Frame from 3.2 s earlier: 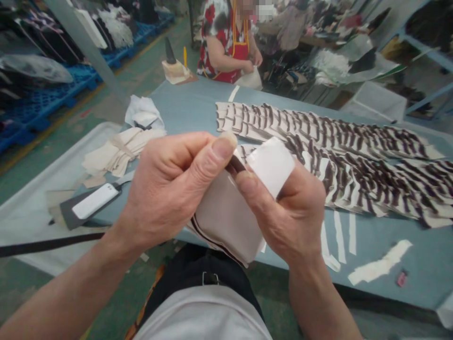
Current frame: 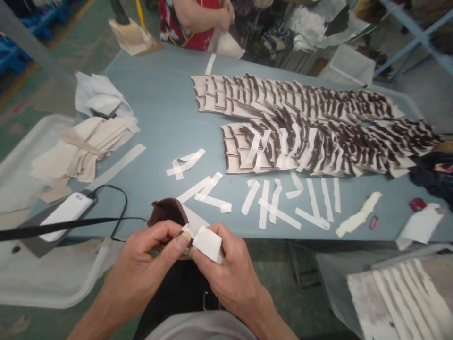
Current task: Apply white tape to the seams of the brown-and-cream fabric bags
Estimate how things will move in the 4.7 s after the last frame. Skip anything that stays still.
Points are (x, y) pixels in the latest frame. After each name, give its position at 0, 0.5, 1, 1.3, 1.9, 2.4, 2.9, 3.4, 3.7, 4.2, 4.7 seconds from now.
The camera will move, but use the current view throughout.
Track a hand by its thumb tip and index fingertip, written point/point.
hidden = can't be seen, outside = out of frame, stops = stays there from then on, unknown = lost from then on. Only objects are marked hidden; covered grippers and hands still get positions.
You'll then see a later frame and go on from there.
brown-and-cream fabric bag: (177, 222) (188, 223) (202, 267) (233, 292) (199, 299) (204, 275) (218, 270) (209, 277) (198, 286) (192, 287) (194, 293)
wide white tape piece: (208, 244) (219, 237) (245, 268) (265, 287) (217, 284) (244, 272) (237, 249) (255, 295) (209, 280) (203, 272) (202, 277)
left hand: (189, 235)/(185, 254) (202, 225)/(197, 247) (222, 278)/(222, 294) (238, 286)/(239, 297) (203, 287)/(214, 292) (213, 276)/(219, 281) (212, 268)/(217, 267) (207, 260)/(220, 263) (202, 261)/(214, 270) (194, 259)/(190, 291) (193, 267)/(188, 299)
right hand: (191, 248)/(203, 252) (204, 242)/(214, 245) (234, 293)/(241, 281) (263, 321)/(268, 303) (229, 285)/(222, 295) (223, 277)/(226, 276) (239, 245)/(238, 256) (247, 275)/(264, 295) (218, 268)/(228, 289) (209, 261)/(218, 272) (208, 265)/(219, 276)

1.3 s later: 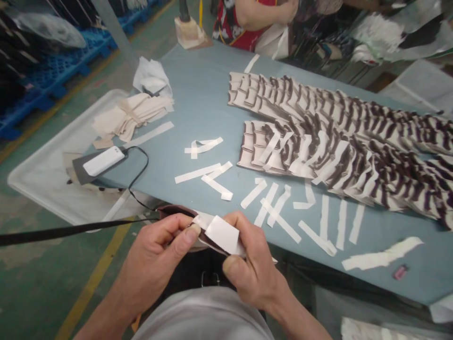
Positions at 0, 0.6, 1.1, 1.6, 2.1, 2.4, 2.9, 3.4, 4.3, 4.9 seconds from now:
brown-and-cream fabric bag: (197, 229) (168, 218) (179, 209) (192, 213) (183, 214) (172, 214) (168, 215) (168, 220) (156, 239) (153, 236)
wide white tape piece: (223, 234) (184, 213) (211, 219) (213, 204) (208, 224) (180, 210) (179, 208) (178, 212) (167, 227) (165, 226)
left hand: (202, 225)/(202, 241) (173, 210)/(182, 225) (184, 208)/(190, 221) (186, 205)/(193, 215) (184, 198)/(196, 212) (180, 197)/(190, 215) (175, 195)/(166, 220) (173, 200)/(163, 226) (163, 218)/(148, 240) (154, 208)/(146, 240)
right hand: (210, 253)/(221, 247) (194, 218)/(184, 219) (193, 215)/(196, 218) (214, 197)/(214, 213) (207, 208)/(215, 228) (191, 205)/(192, 221) (186, 201)/(190, 212) (184, 204)/(191, 217) (175, 219)/(181, 231) (173, 219)/(180, 230)

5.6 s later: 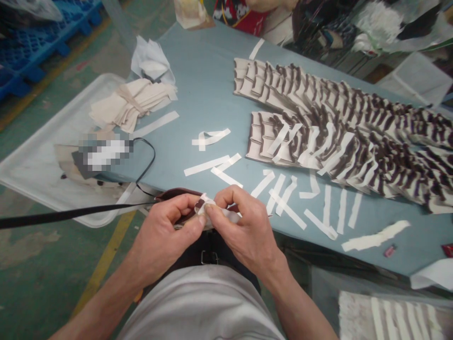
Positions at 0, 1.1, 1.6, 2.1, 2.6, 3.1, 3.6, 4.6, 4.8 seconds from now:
brown-and-cream fabric bag: (197, 210) (190, 196) (197, 214) (195, 214) (186, 234) (179, 241) (195, 272) (193, 278) (193, 282)
wide white tape piece: (205, 212) hidden (206, 218) (200, 216) (188, 246) (184, 256) (194, 267) (205, 311) (203, 305)
left hand: (209, 216)/(211, 213) (194, 206)/(206, 216) (193, 212)/(201, 224) (188, 206)/(200, 217) (167, 228)/(173, 231) (159, 235)/(175, 233) (175, 243)/(190, 245) (180, 281)/(176, 302) (180, 277)/(176, 302)
right hand: (212, 205)/(219, 216) (200, 197)/(212, 210) (199, 188)/(198, 200) (192, 182)/(192, 174) (162, 229)/(198, 223) (138, 263)/(189, 237) (169, 236)/(195, 244) (207, 279)/(201, 289) (202, 277)/(196, 280)

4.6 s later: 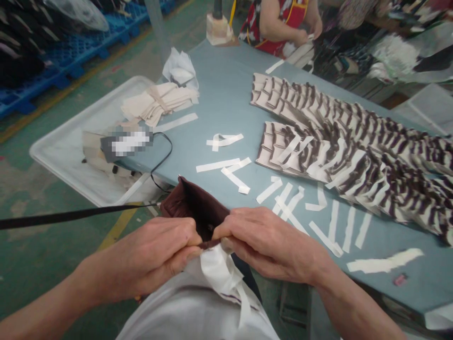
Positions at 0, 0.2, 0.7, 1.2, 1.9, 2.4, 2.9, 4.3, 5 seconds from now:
brown-and-cream fabric bag: (209, 241) (208, 244) (211, 254) (219, 254) (222, 235) (221, 228) (221, 239) (235, 228) (220, 223)
wide white tape piece: (218, 267) (216, 264) (220, 273) (226, 269) (248, 246) (256, 205) hidden hidden hidden
left hand: (198, 240)/(191, 260) (197, 239)/(191, 260) (209, 248)/(185, 260) (207, 246)/(189, 254) (176, 197)/(194, 229) (203, 215)/(202, 226) (215, 221)/(215, 228) (221, 206)/(220, 213) (211, 206)/(203, 215)
right hand: (222, 240)/(215, 251) (218, 239)/(210, 245) (191, 262)/(233, 257) (215, 247)/(222, 261) (237, 217)/(244, 237) (246, 182)/(241, 190) (213, 233)/(230, 218) (238, 201)/(227, 206) (229, 197)/(226, 206)

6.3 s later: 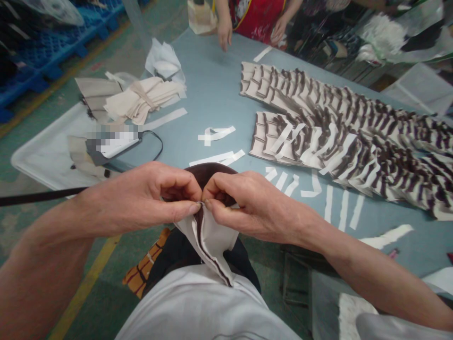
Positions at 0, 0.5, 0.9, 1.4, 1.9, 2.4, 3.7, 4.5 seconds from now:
brown-and-cream fabric bag: (207, 225) (205, 221) (204, 217) (207, 217) (203, 218) (204, 219) (202, 216) (191, 202)
left hand: (196, 207)/(193, 217) (193, 201)/(188, 209) (183, 201)/(193, 212) (181, 207)/(203, 210) (184, 201)/(193, 211) (196, 204)/(194, 214) (197, 209)/(190, 221) (200, 185)/(181, 205)
right hand: (213, 202)/(215, 210) (204, 203)/(205, 204) (203, 200)/(198, 205) (202, 202)/(203, 205) (213, 205)/(203, 209) (214, 203)/(209, 210) (197, 190)/(213, 204) (191, 178)/(204, 188)

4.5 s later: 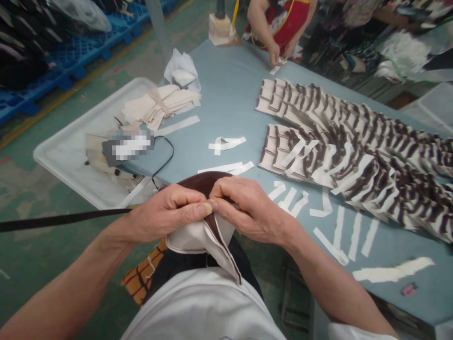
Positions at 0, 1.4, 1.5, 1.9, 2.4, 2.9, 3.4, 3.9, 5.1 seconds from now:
brown-and-cream fabric bag: (205, 227) (196, 217) (194, 212) (198, 201) (202, 195) (208, 211) (215, 218) (192, 227) (188, 217)
wide white tape piece: hidden (209, 186) (210, 189) (218, 195) hidden hidden hidden hidden hidden
left hand: (215, 210)/(193, 227) (204, 203)/(187, 221) (208, 212)/(185, 226) (209, 214)/(201, 227) (238, 226)/(224, 246) (236, 242)/(207, 249) (210, 235)/(187, 223) (215, 234)/(190, 221) (192, 198)/(190, 211)
right hand: (207, 201)/(218, 212) (191, 227)/(213, 226) (197, 227)/(217, 227) (213, 215)/(226, 220) (234, 236)/(226, 229) (225, 227)/(242, 247) (254, 204)/(258, 226) (202, 220)/(210, 223) (202, 201)/(202, 201)

